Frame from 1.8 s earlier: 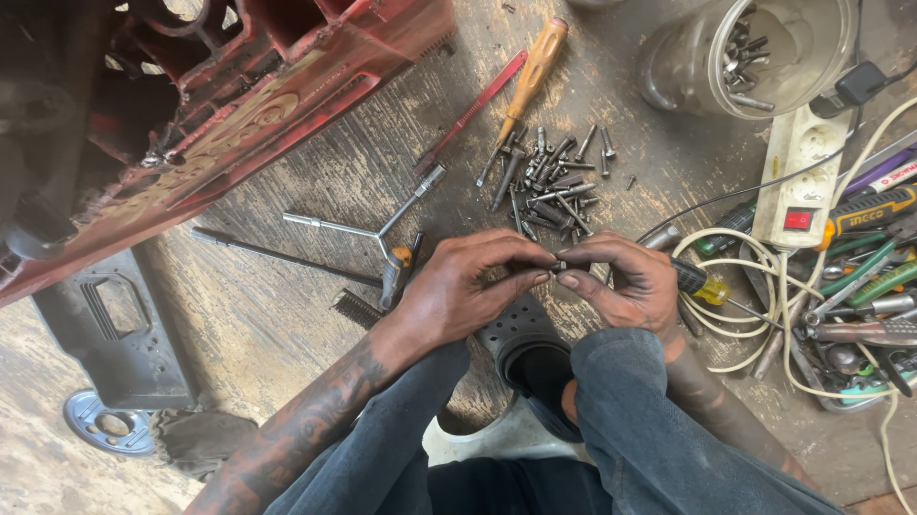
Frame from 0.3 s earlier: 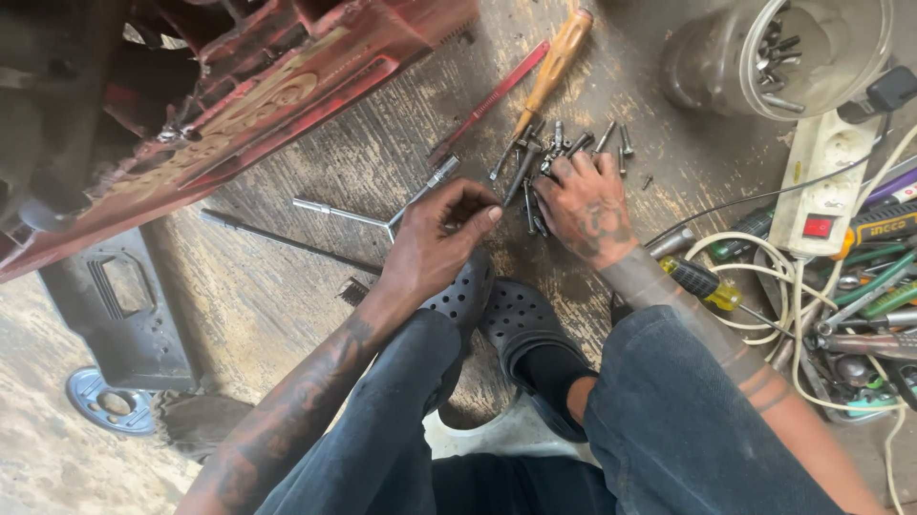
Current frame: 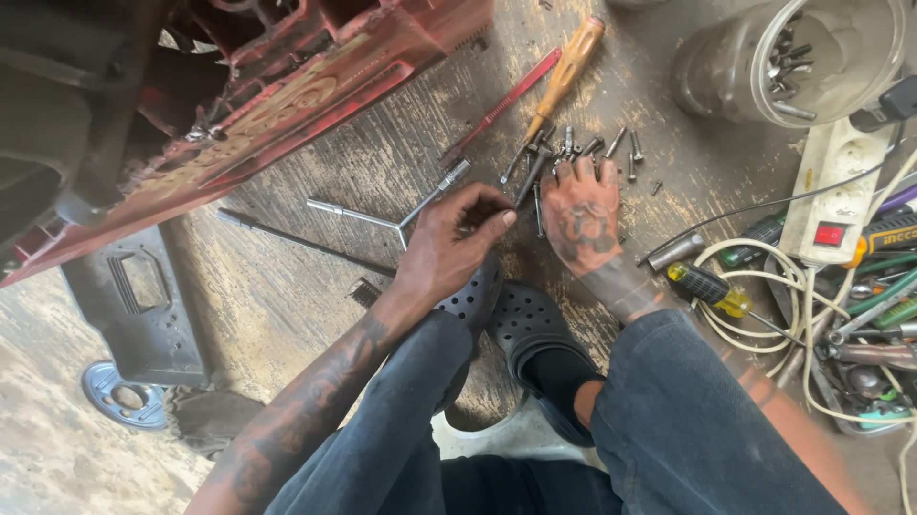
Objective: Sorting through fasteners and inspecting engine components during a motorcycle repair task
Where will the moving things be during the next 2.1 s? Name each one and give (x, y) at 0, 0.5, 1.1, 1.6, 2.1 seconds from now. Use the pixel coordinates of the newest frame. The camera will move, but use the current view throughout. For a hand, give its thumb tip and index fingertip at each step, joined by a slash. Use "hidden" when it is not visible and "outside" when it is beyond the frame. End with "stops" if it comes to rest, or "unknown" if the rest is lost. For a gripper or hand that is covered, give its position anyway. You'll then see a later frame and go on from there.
short steel bolt: hidden hidden (552, 229) (566, 253) hidden
dark steel bolt: hidden hidden (563, 232) (577, 252) (567, 250)
left hand: (509, 216)/(512, 208) (511, 211)/(516, 204) (545, 242)/(555, 225) (561, 258)/(573, 245) (555, 262)/(561, 247)
right hand: (557, 192)/(557, 193) (553, 196)/(559, 181) (580, 230)/(563, 224) (585, 247)/(570, 236) (573, 263)/(576, 241)

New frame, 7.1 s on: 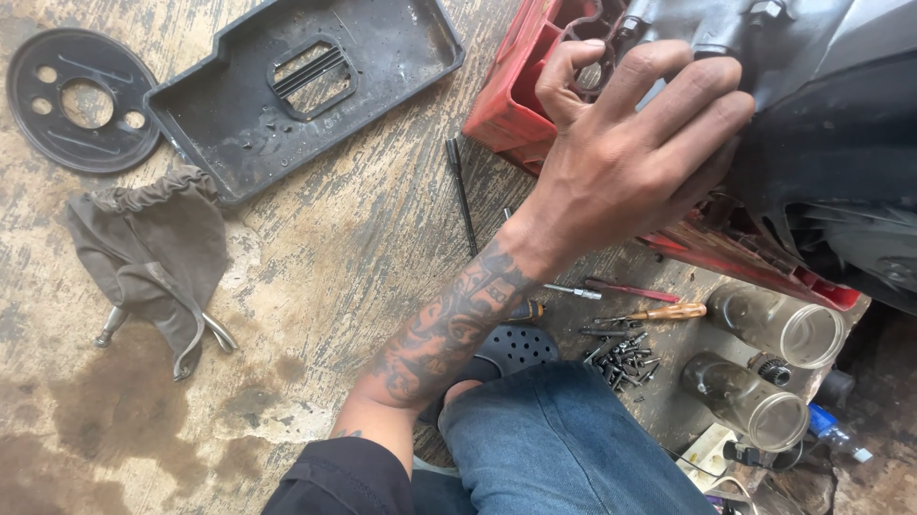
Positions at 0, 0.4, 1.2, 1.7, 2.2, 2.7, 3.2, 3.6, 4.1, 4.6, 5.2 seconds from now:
dark steel bolt: hidden hidden hidden hidden (554, 406) (724, 449) (784, 448) hidden hidden hidden hidden
left hand: (742, 110)/(735, 110) (742, 147)/(740, 140) (779, 373)/(765, 354) (686, 436)/(697, 422) (559, 401)/(565, 404) (559, 408)/(568, 395) (554, 390)/(557, 386) (563, 388)/(562, 386) stops

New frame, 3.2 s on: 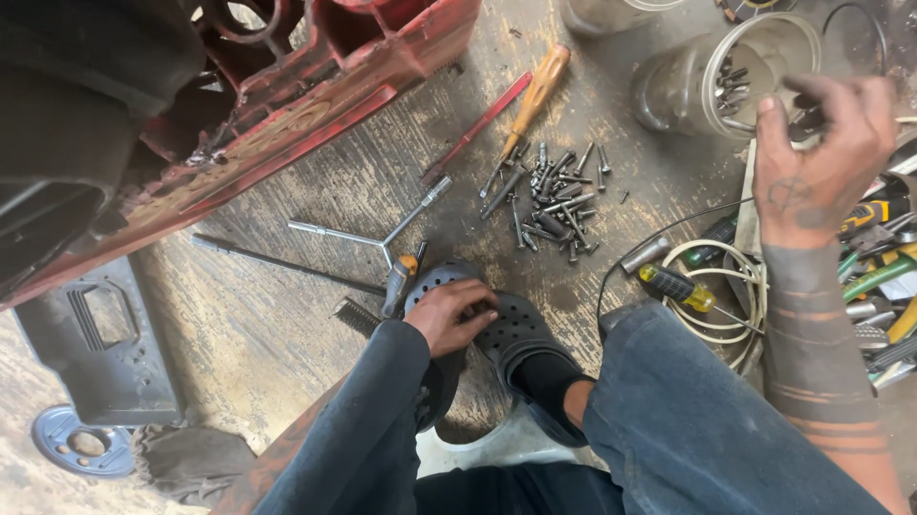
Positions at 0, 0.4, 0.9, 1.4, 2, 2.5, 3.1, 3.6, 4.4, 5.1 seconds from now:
steel bolt: hidden hidden hidden hidden hidden (561, 229) (720, 204) (710, 175) hidden hidden
right hand: (771, 99)/(786, 85) (539, 237)/(534, 224) (540, 240)/(543, 231) (531, 230)/(530, 223) (529, 224)/(527, 213) (571, 231)/(556, 224) (731, 191)/(709, 219) (722, 174)/(719, 163) (549, 187)/(549, 175) (555, 210)/(560, 208)

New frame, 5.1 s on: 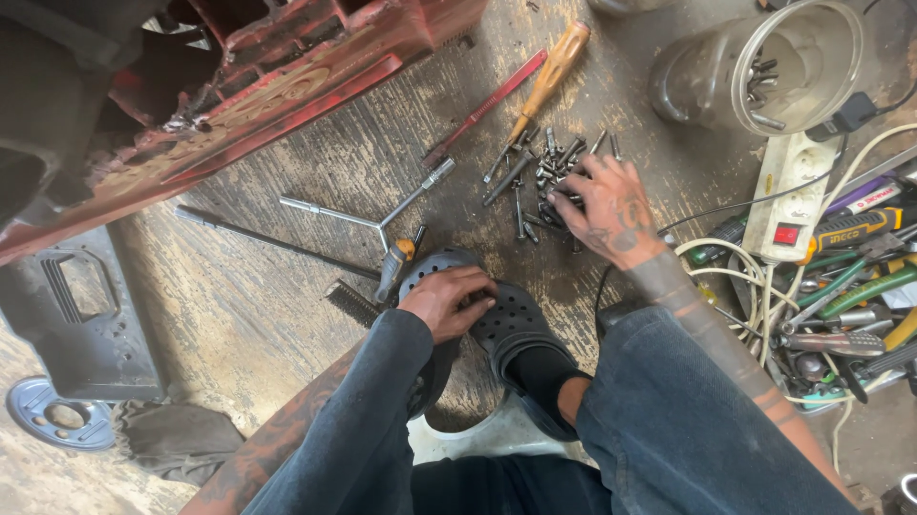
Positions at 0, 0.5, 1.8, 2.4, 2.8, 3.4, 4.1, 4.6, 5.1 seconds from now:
steel bolt: hidden hidden (523, 276) (529, 280) (860, 95) hidden hidden hidden hidden
left hand: (491, 295)/(497, 293) (490, 293)/(496, 292) (508, 278)/(519, 264) (512, 284)/(527, 270) (498, 296)/(500, 277) (491, 285)/(498, 273) stops
right hand: (562, 199)/(567, 197) (524, 187)/(530, 179) (529, 293)/(530, 268) (528, 289)/(533, 272) (853, 98)/(864, 88) (548, 197)/(550, 185) (532, 209)/(542, 195) (539, 198)/(541, 190) (525, 196)/(534, 187)

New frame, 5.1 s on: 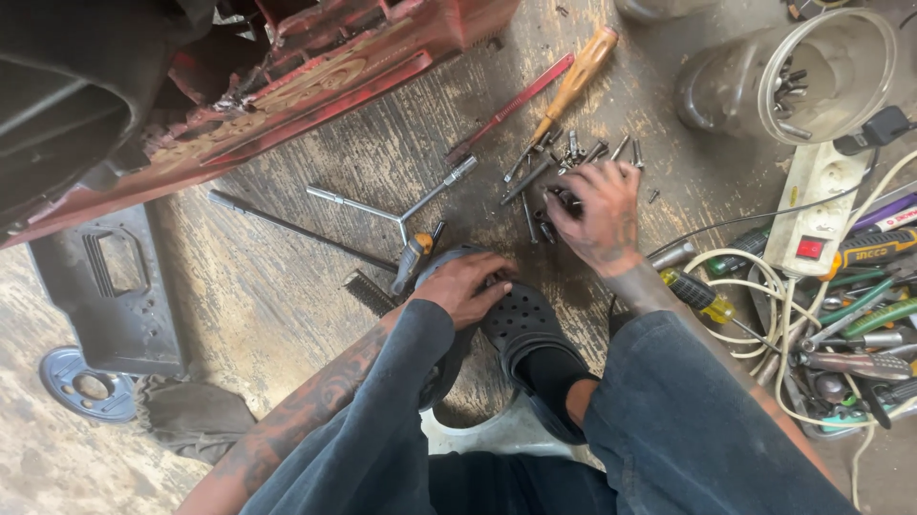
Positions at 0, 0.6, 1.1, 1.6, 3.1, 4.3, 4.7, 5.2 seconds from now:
steel bolt: (565, 199) (529, 262) (842, 129) hidden hidden hidden hidden hidden
left hand: (509, 280)/(518, 268) (522, 267)/(533, 258) (498, 271)/(503, 265) (495, 262)/(503, 257) (530, 268)/(539, 255) (509, 280)/(511, 263) stops
right hand: (546, 198)/(555, 189) (542, 272)/(538, 260) (849, 124)/(856, 124) (645, 207)/(637, 199) (567, 273)/(570, 260) (636, 214)/(663, 184) (582, 253)/(586, 238) (560, 243)/(566, 219)

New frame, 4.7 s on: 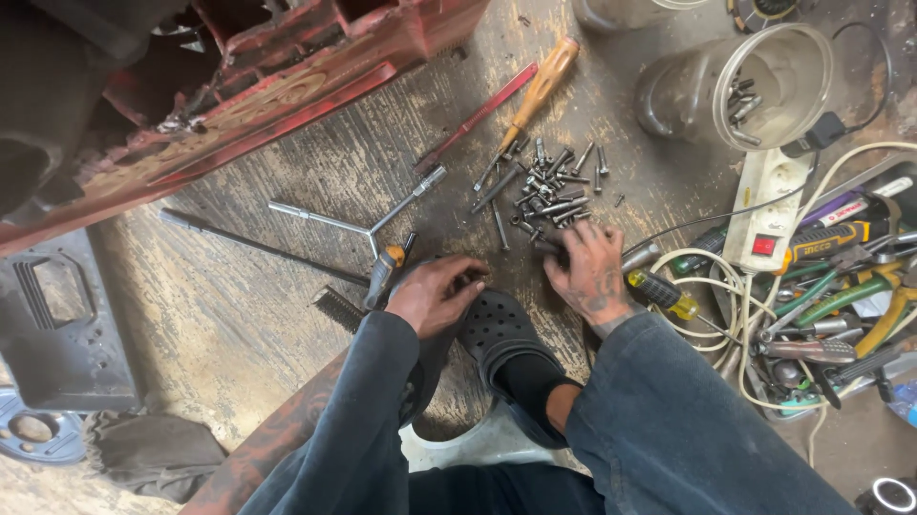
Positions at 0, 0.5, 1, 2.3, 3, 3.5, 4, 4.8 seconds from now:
Y-shaped socket wrench: (370, 232) (370, 232) (370, 232) (370, 232) (370, 232) (370, 232) (370, 232) (329, 251)
steel flange bolt: hidden hidden hidden hidden (561, 223) (529, 270) (536, 266) (539, 246)
left hand: (480, 285)/(486, 271) (480, 286)/(486, 272) (479, 285)/(485, 271) (482, 288)/(489, 243) (487, 283)/(496, 244) (517, 280)/(529, 261) (413, 235)/(402, 216) (339, 254)/(343, 254)
right hand: (552, 257)/(556, 242) (531, 248)/(536, 224) (539, 235)/(535, 214) (561, 187)/(558, 180) (567, 221)/(574, 199) (527, 279)/(530, 258) (531, 277)/(531, 257) (552, 250)/(556, 231)

